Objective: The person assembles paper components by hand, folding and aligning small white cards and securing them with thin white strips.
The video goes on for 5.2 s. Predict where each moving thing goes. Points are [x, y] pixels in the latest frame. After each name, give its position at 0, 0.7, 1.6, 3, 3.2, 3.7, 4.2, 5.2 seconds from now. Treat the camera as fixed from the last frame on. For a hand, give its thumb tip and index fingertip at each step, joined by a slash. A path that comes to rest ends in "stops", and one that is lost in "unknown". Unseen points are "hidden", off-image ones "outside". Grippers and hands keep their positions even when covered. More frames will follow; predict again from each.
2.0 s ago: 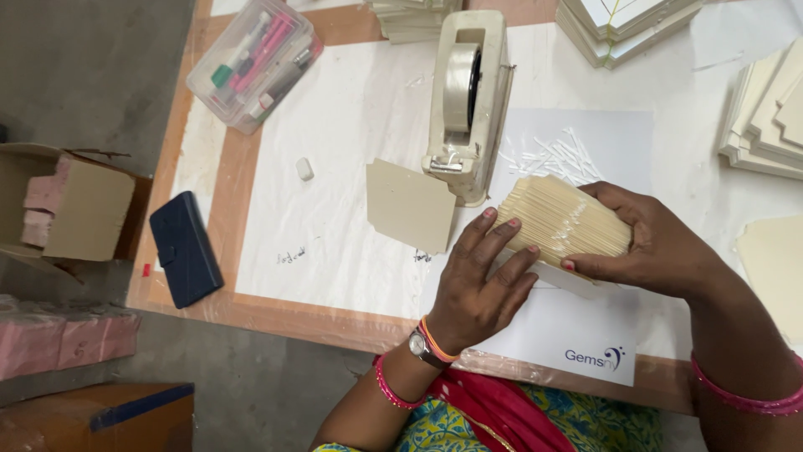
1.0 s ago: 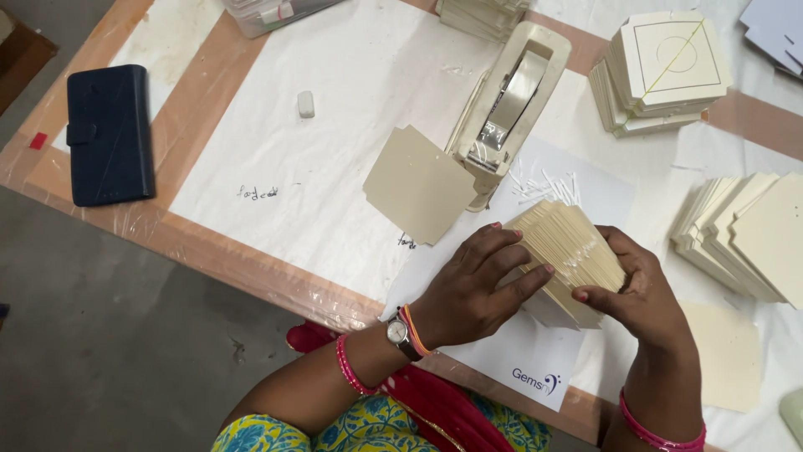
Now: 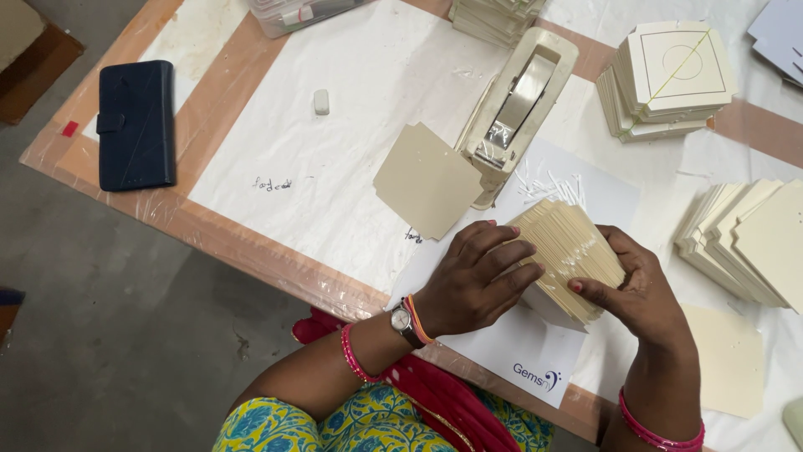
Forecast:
right hand: [573, 286]/[573, 242] [572, 285]/[576, 242] [572, 289]/[574, 241] [570, 294]/[574, 242] [568, 295]/[574, 243] [569, 299]/[575, 245] stops

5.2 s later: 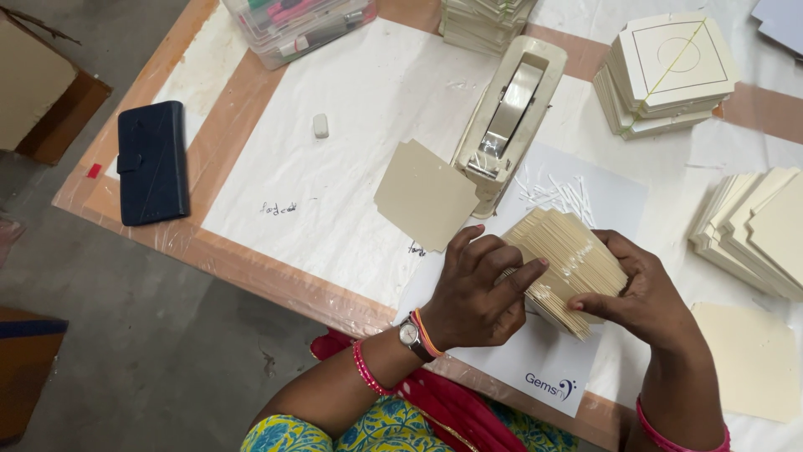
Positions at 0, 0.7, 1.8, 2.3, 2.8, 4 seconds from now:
right hand: [570, 306]/[575, 246] [568, 304]/[572, 250] [567, 308]/[573, 247] [566, 308]/[570, 251] [571, 293]/[571, 249] [577, 287]/[569, 245]

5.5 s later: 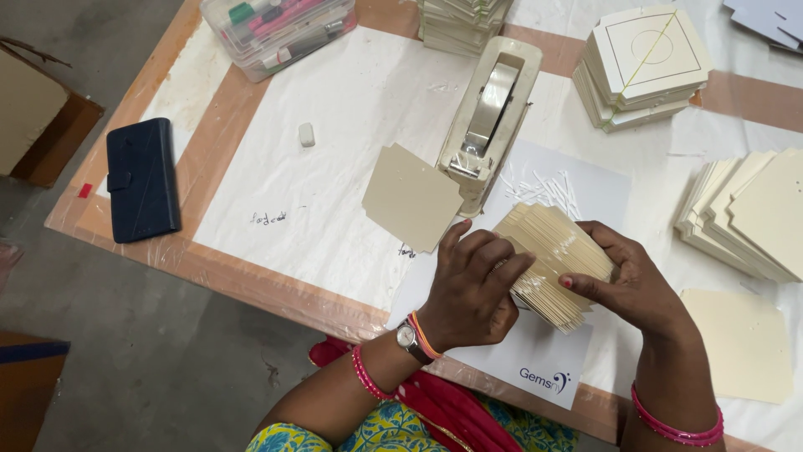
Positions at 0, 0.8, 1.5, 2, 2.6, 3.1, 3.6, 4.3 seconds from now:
right hand: [562, 282]/[562, 236] [568, 282]/[558, 239] [562, 285]/[550, 247] [572, 281]/[559, 244] [567, 284]/[553, 248] stops

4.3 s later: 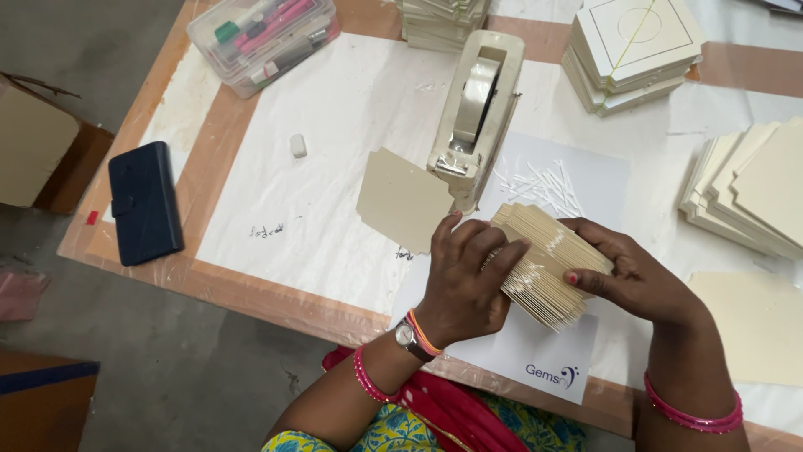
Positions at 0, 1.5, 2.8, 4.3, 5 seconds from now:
right hand: [566, 276]/[548, 233] [568, 268]/[550, 229] [570, 259]/[547, 232] [569, 259]/[545, 233] [576, 252]/[551, 227]

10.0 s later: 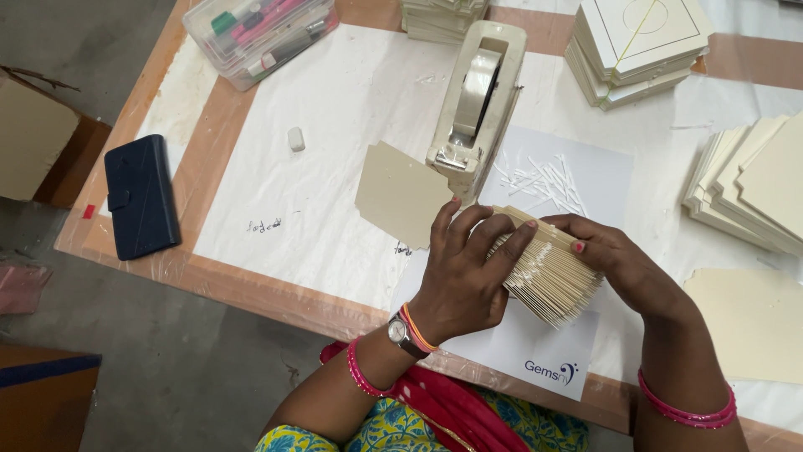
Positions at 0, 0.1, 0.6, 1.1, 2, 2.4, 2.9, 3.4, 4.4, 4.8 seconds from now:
stack of cream cards: [546, 266] [546, 266] [547, 272] [546, 270] [546, 282] [547, 272] [543, 259] [540, 276] [516, 282] [335, 91]
left hand: [498, 277]/[531, 223] [497, 277]/[531, 224] [498, 278]/[533, 227] [497, 275]/[535, 227] [503, 278]/[527, 240] [514, 284]/[517, 231] [523, 286]/[502, 217] [521, 308]/[483, 210] [459, 286]/[449, 233] [318, 92]/[308, 75]
right hand: [577, 242]/[540, 230] [574, 243]/[539, 231] [577, 234]/[535, 232] [575, 234]/[535, 232] [649, 219]/[660, 193] [618, 240]/[621, 204] [537, 292]/[603, 246] [556, 328]/[631, 258] [565, 308]/[592, 263] [520, 344]/[526, 304]

